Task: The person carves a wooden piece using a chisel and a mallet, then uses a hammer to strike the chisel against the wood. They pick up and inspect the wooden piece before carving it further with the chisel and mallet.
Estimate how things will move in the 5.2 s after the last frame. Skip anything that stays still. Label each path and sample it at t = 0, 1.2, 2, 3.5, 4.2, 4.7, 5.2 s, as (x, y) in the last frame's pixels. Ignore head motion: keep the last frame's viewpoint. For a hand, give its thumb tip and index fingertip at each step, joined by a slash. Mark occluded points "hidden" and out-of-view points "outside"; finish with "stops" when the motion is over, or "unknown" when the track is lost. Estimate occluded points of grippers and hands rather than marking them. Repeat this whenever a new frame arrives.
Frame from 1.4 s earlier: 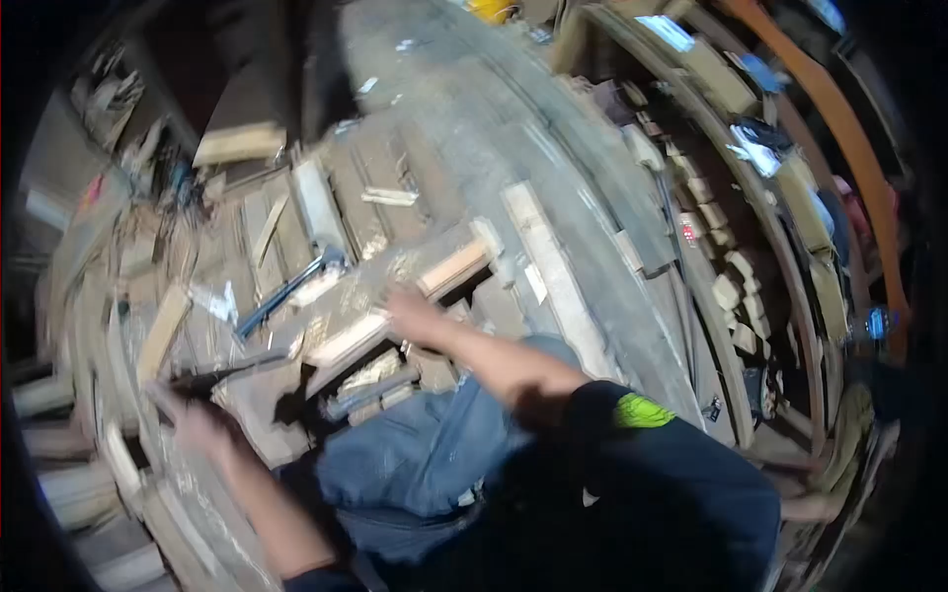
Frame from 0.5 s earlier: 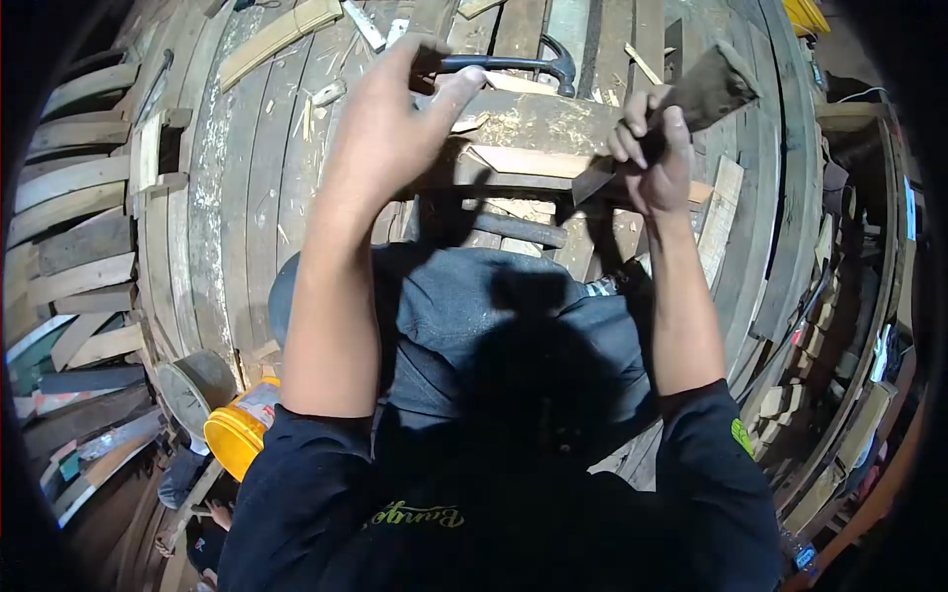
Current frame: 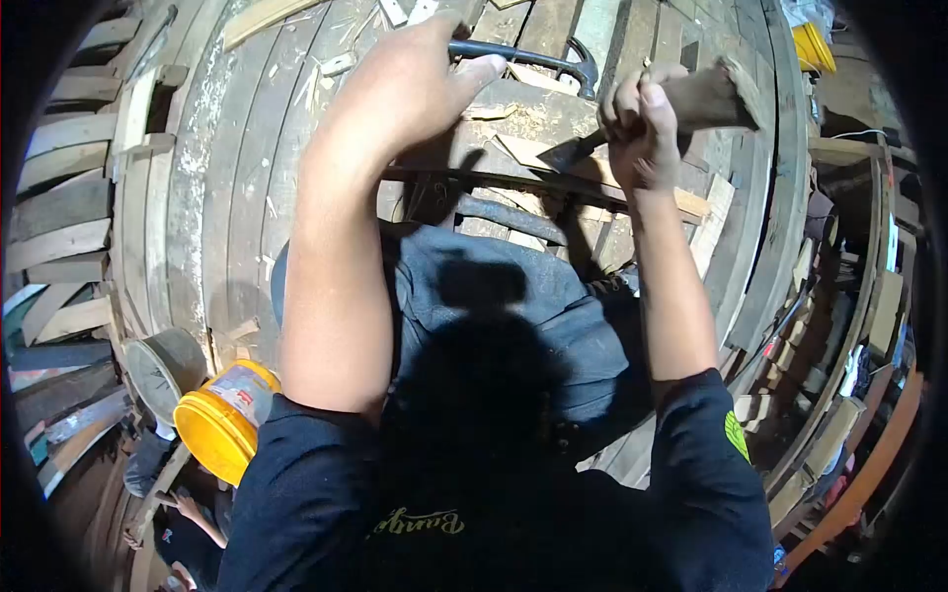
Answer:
wood-handled chisel: (652, 115) (614, 91) (638, 98) (598, 92) (579, 91) (591, 92) (589, 82)
left hand: (499, 64)/(459, 32) (483, 54)/outside (455, 66)/(437, 2) (490, 75)/outside (481, 66)/(443, 3) (484, 67)/(477, 44) (494, 65)/(474, 46)
right hand: (647, 81)/(640, 85) (593, 51)/(599, 70) (651, 56)/(653, 60) (604, 39)/(611, 61) (565, 51)/(578, 68) (593, 50)/(607, 61) (593, 41)/(599, 55)

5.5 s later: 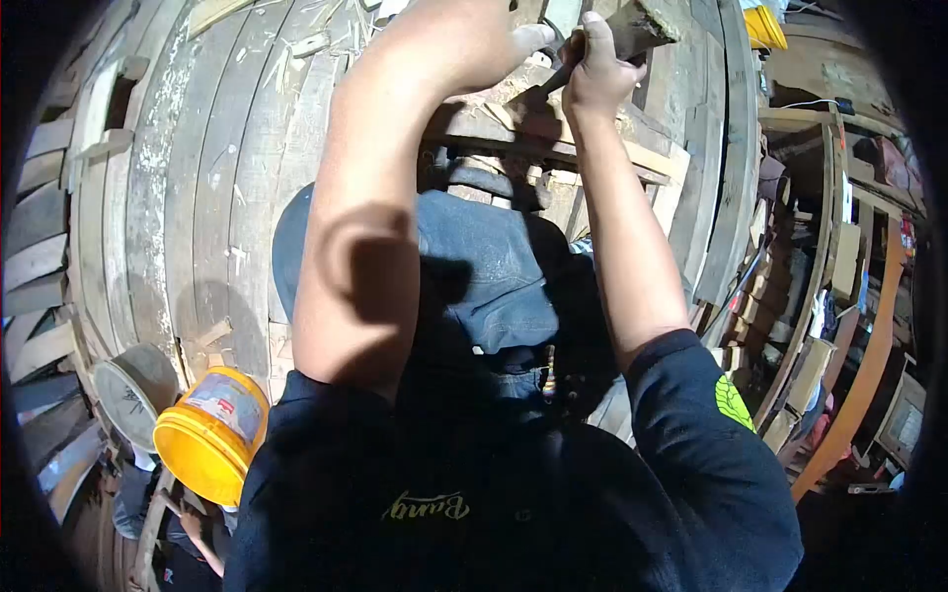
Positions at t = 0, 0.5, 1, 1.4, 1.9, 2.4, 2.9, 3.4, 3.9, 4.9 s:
wood-handled chisel: (592, 56) (592, 48) (600, 56) (628, 81) (626, 77) (635, 82) (622, 77) (624, 78) (636, 82) (623, 77)
left hand: (543, 33)/(519, 5) (674, 66)/outside (643, 68)/(660, 14) (646, 68)/(666, 17) (634, 67)/(650, 11) (648, 76)/(663, 17) (631, 72)/(642, 12) (626, 67)/(650, 12) (637, 73)/(668, 22) (631, 69)/(646, 10)
right hand: (598, 18)/(594, 33) (573, 34)/(588, 30) (551, 82)/(570, 51) (540, 182)/(536, 142) (546, 163)/(528, 123) (547, 162)/(532, 119) (555, 165)/(536, 121) (570, 172)/(549, 129) (575, 170)/(560, 122) (573, 137)/(573, 109)

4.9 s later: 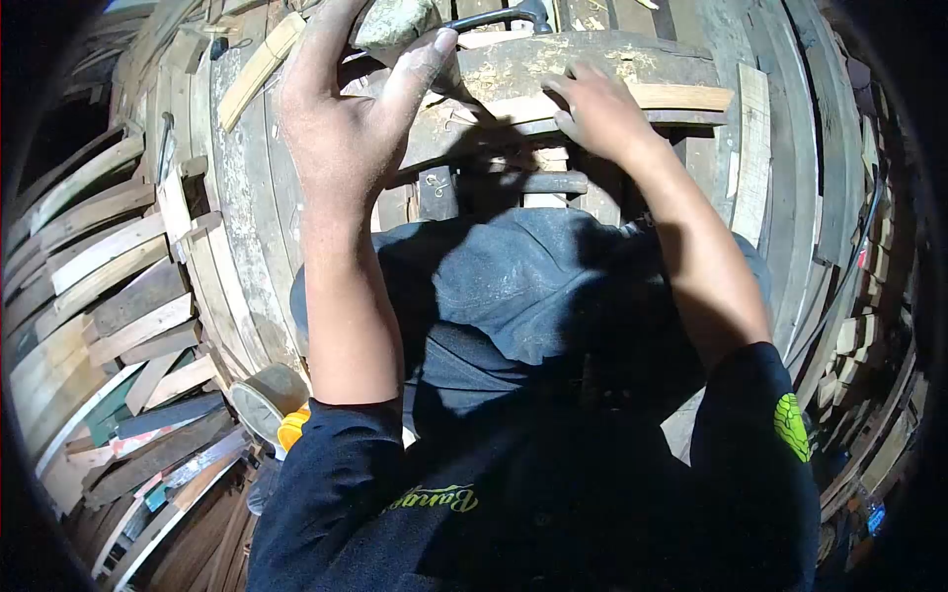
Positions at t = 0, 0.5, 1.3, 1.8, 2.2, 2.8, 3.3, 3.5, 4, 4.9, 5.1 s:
wood-handled chisel: (430, 62) (422, 64) (431, 70) (426, 69) (426, 69) (422, 75) (409, 70) (417, 66) (433, 84) (461, 56) (461, 56)
short black-handled hatchet: (477, 188) (477, 188) (477, 188) (477, 188) (477, 188) (477, 188) (477, 188) (477, 188) (470, 179) (429, 191) (386, 186)
pale wooden piece with pointed end: (604, 99) (607, 104) (605, 104) (605, 104) (606, 105) (623, 129) stops
left hand: (437, 42)/outside (406, 37)/outside (433, 57)/outside (419, 54)/outside (416, 57)/outside (423, 50)/outside (518, 177)/(508, 157) (565, 224)/(555, 216) (573, 167)/(585, 144) (422, 240)/(427, 191) (383, 199)/(374, 184)
right hand: (565, 108)/(550, 76) (570, 105)/(553, 80) (565, 105)/(553, 80) (565, 103)/(550, 78) (566, 106)/(553, 79) (419, 90)/(403, 6) (368, 104)/(366, 44) (376, 108)/(367, 47) (389, 123)/(383, 52) (409, 89)/(434, 14) (406, 99)/(437, 16)

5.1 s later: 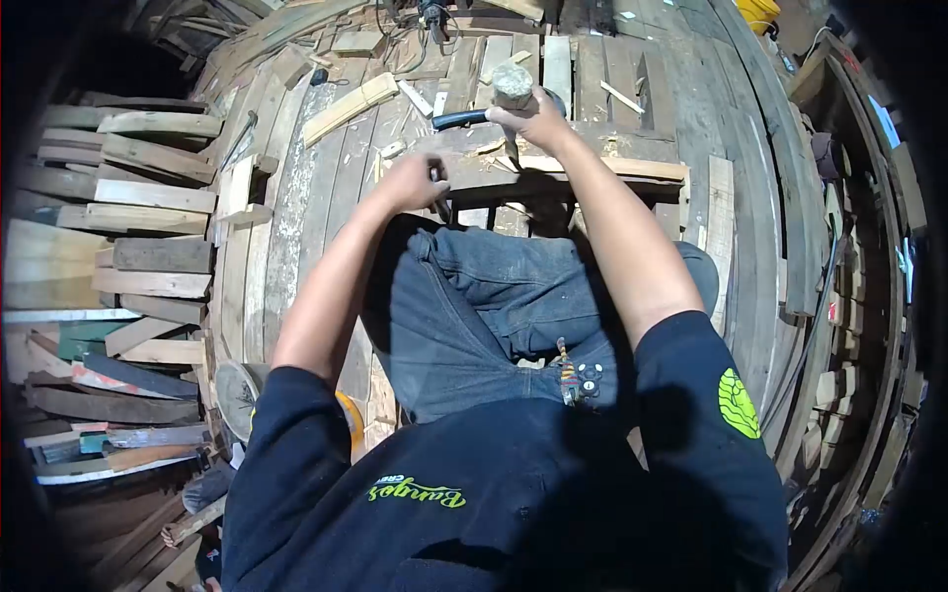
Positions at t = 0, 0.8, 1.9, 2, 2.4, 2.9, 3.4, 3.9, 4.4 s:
wood-handled chisel: (511, 107) (635, 153) (626, 181) (623, 181) (630, 188) (624, 182) (632, 179) (630, 168) (628, 164)
blue-handled claw hammer: (478, 115) (478, 115) (478, 115) (478, 115) (478, 115) (478, 115) (478, 115) (478, 115) (523, 96)
short black-handled hatchet: (441, 189) (435, 206) (370, 220) (344, 215) (439, 96) (503, 128) (569, 159) (555, 91) (586, 109)
pale wooden piece with pointed end: (600, 166) (600, 166) (600, 166) (600, 166) (600, 166) (600, 166) (624, 153) stops
left hand: (444, 185)/(439, 177) (439, 209)/(415, 199) (364, 259)/(364, 261) (342, 248)/(335, 259) (448, 120)/(442, 129) (514, 159)/(490, 158) (556, 172)/(547, 157) (555, 105)/(545, 104) (510, 115)/(503, 111)
right hand: (483, 115)/(502, 87) (612, 125)/(618, 133) (629, 137)/(625, 145) (626, 136)/(621, 143) (638, 144)/(631, 148) (632, 141)/(625, 144) (638, 138)/(639, 142) (626, 133)/(630, 136) (624, 131)/(627, 134)

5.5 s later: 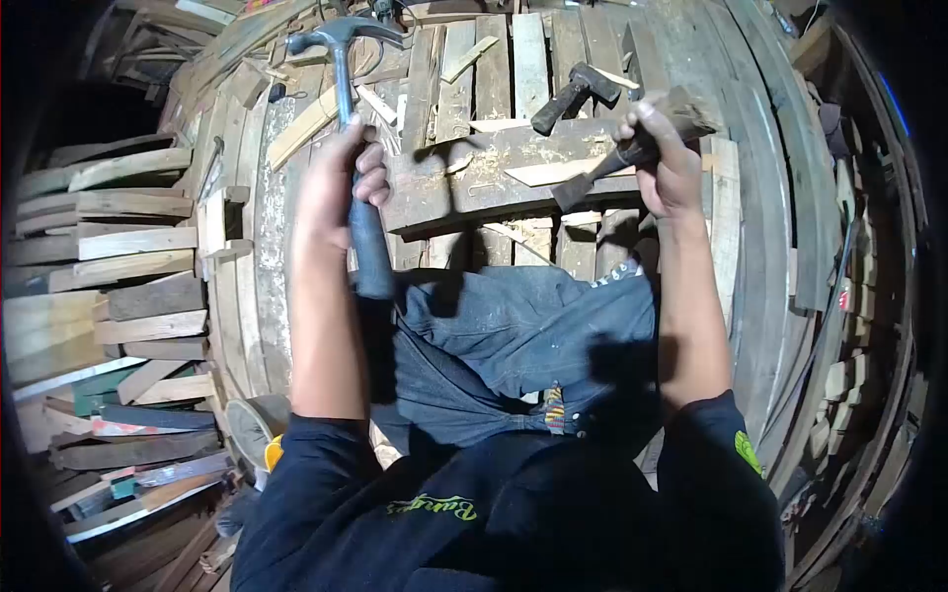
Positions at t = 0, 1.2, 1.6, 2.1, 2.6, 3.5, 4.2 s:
wood-handled chisel: (630, 151) (540, 112) stops
blue-handled claw hammer: (355, 148) (418, 174) (423, 174) (450, 192) (453, 204) stops
left hand: (355, 116)/(371, 135) (442, 158)/(443, 178) (441, 156)/(442, 176) (466, 192)/(453, 206) (468, 207)/(451, 215) (471, 213)/(453, 216) (472, 214)/(454, 216)
right hand: (645, 108)/(643, 105) (521, 112)/(527, 97) (505, 111)/(513, 102) (501, 121)/(506, 100) (499, 121)/(502, 102) (500, 119)/(509, 99) (505, 114)/(514, 100)

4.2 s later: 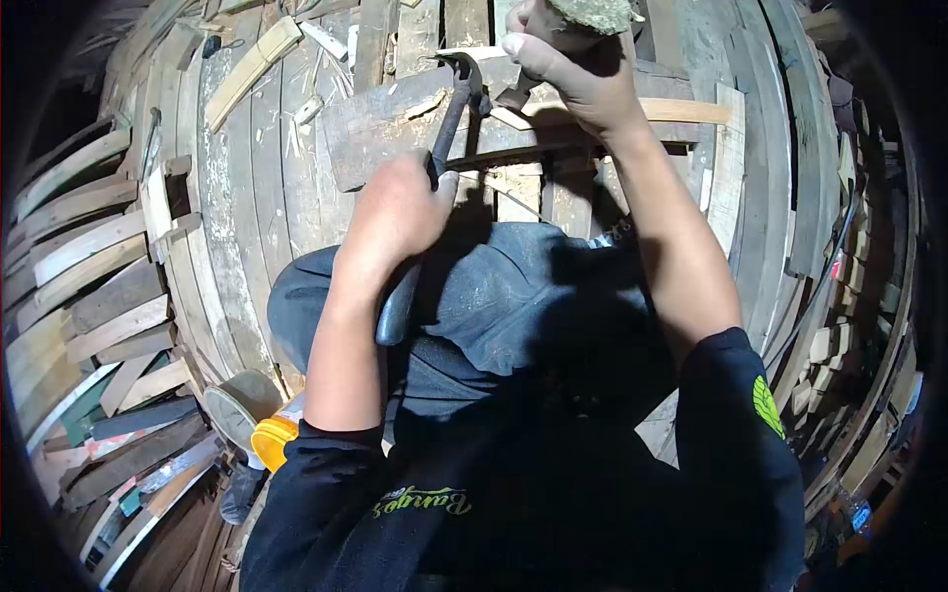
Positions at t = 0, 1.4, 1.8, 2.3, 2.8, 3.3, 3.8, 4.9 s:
wood-handled chisel: (555, 44) (527, 41) (538, 48) (528, 61) (524, 69) stops
right hand: (506, 45)/(520, 26) (476, 49)/(487, 13) (518, 7)/outside (515, 8)/outside (518, 9)/outside (526, 8)/(528, 7) (512, 19)/(516, 13) (500, 34)/(516, 19)

